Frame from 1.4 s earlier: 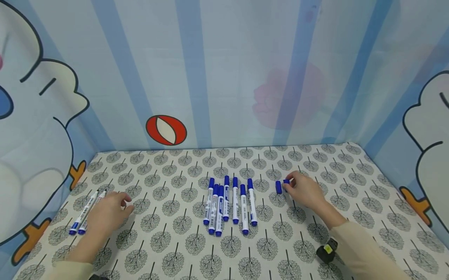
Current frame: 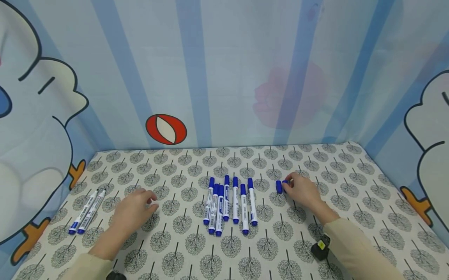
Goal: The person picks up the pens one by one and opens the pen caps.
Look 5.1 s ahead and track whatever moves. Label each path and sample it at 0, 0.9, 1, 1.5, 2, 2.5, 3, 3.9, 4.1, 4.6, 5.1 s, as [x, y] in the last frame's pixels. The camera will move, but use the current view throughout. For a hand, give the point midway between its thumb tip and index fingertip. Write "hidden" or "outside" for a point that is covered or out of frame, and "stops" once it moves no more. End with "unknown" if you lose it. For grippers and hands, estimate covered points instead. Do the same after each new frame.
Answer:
white and blue marker: [208, 202] [208, 202] [208, 202] [208, 202] [208, 202] [208, 202] [208, 202] [206, 200] [205, 198] [202, 192] [213, 191]
blue marker cap: [212, 182] [212, 182] [212, 182] [212, 182] [212, 182] [212, 182] [212, 182] [213, 184] [213, 182] [217, 179] [231, 184]
left hand: [162, 199] [171, 200] [174, 200] [186, 201] [198, 201] [207, 197] [209, 194] [208, 198] [206, 195] [205, 189] [211, 189]
right hand: [280, 179] [283, 177] [284, 177] [284, 176] [280, 178] [273, 182] [267, 185] [263, 187] [263, 187] [261, 186] [256, 186]

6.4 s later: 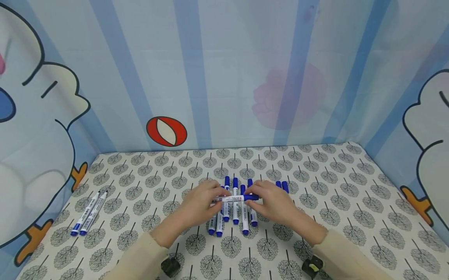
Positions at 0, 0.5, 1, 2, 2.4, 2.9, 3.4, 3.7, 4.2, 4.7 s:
white and blue marker: [232, 199] [231, 197] [231, 197] [209, 192] [201, 193] [186, 194] [171, 194] [160, 194] [147, 197] [133, 200]
blue marker cap: [251, 198] [252, 196] [253, 196] [275, 188] [276, 187] [276, 187] stops
left hand: [225, 195] [225, 195] [224, 195] [203, 189] [197, 190] [183, 193] [169, 193] [160, 193] [148, 197] [138, 201]
right hand: [243, 194] [245, 193] [245, 193] [266, 185] [267, 185] [268, 183] [270, 183] stops

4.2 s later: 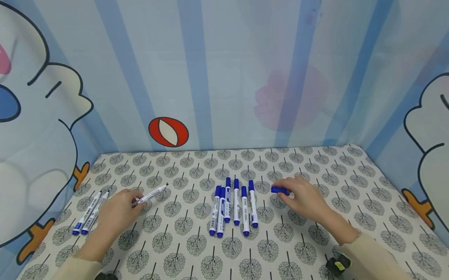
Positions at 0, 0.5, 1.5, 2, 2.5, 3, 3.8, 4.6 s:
white and blue marker: [148, 197] [134, 200] [111, 207] [108, 209] stops
blue marker cap: [279, 190] [279, 190] [279, 191] [280, 191] [280, 191] [280, 192] [281, 190] [286, 185]
left hand: [149, 197] [139, 201] [116, 212] [113, 214] [111, 214] [111, 213] [121, 205] [151, 195]
right hand: [272, 186] [272, 187] [272, 188] [273, 188] [273, 188] [272, 188] [274, 187] [280, 183]

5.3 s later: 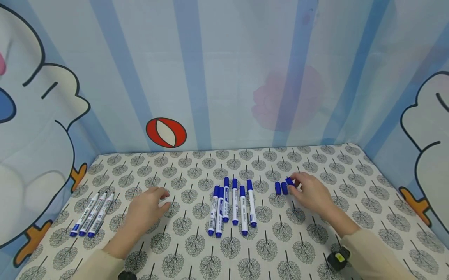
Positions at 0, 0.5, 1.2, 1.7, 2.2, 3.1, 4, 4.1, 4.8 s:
white and blue marker: [213, 212] [213, 212] [213, 212] [213, 212] [213, 212] [213, 211] [208, 208] [207, 207] [206, 199]
left hand: [174, 196] [190, 199] [205, 200] [213, 200] [214, 201] [214, 203] [208, 207] [207, 205] [206, 196]
right hand: [284, 180] [286, 179] [286, 182] [286, 182] [286, 182] [288, 175] [279, 176] [279, 176] [271, 178]

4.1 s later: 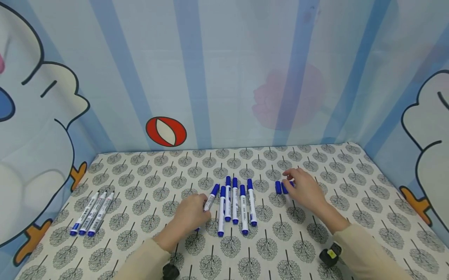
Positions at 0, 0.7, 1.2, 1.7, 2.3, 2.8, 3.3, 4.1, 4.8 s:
white and blue marker: [207, 206] [206, 199] [212, 192] [221, 191] [231, 194] [234, 197] [235, 197] [232, 199] [230, 200]
blue marker cap: [215, 190] [220, 186] [229, 184] [239, 186] [250, 191] [254, 194] [255, 195] [253, 197] [250, 199]
left hand: [207, 204] [206, 195] [210, 190] [217, 189] [226, 192] [229, 193] [228, 194] [227, 196] [224, 196]
right hand: [279, 175] [271, 177] [261, 180] [251, 182] [245, 187] [244, 191] [246, 192] [244, 194] [242, 197]

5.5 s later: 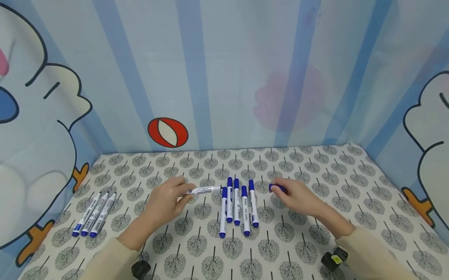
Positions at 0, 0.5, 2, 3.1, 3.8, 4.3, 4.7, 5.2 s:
white and blue marker: [201, 191] [191, 194] [146, 200] [125, 206] [117, 209] stops
blue marker cap: [276, 187] [274, 186] [286, 187] [294, 185] [298, 185] stops
left hand: [196, 189] [187, 192] [149, 200] [130, 208] [123, 211] [121, 212] [121, 212] [122, 207]
right hand: [267, 187] [266, 184] [279, 184] [286, 181] [289, 181] stops

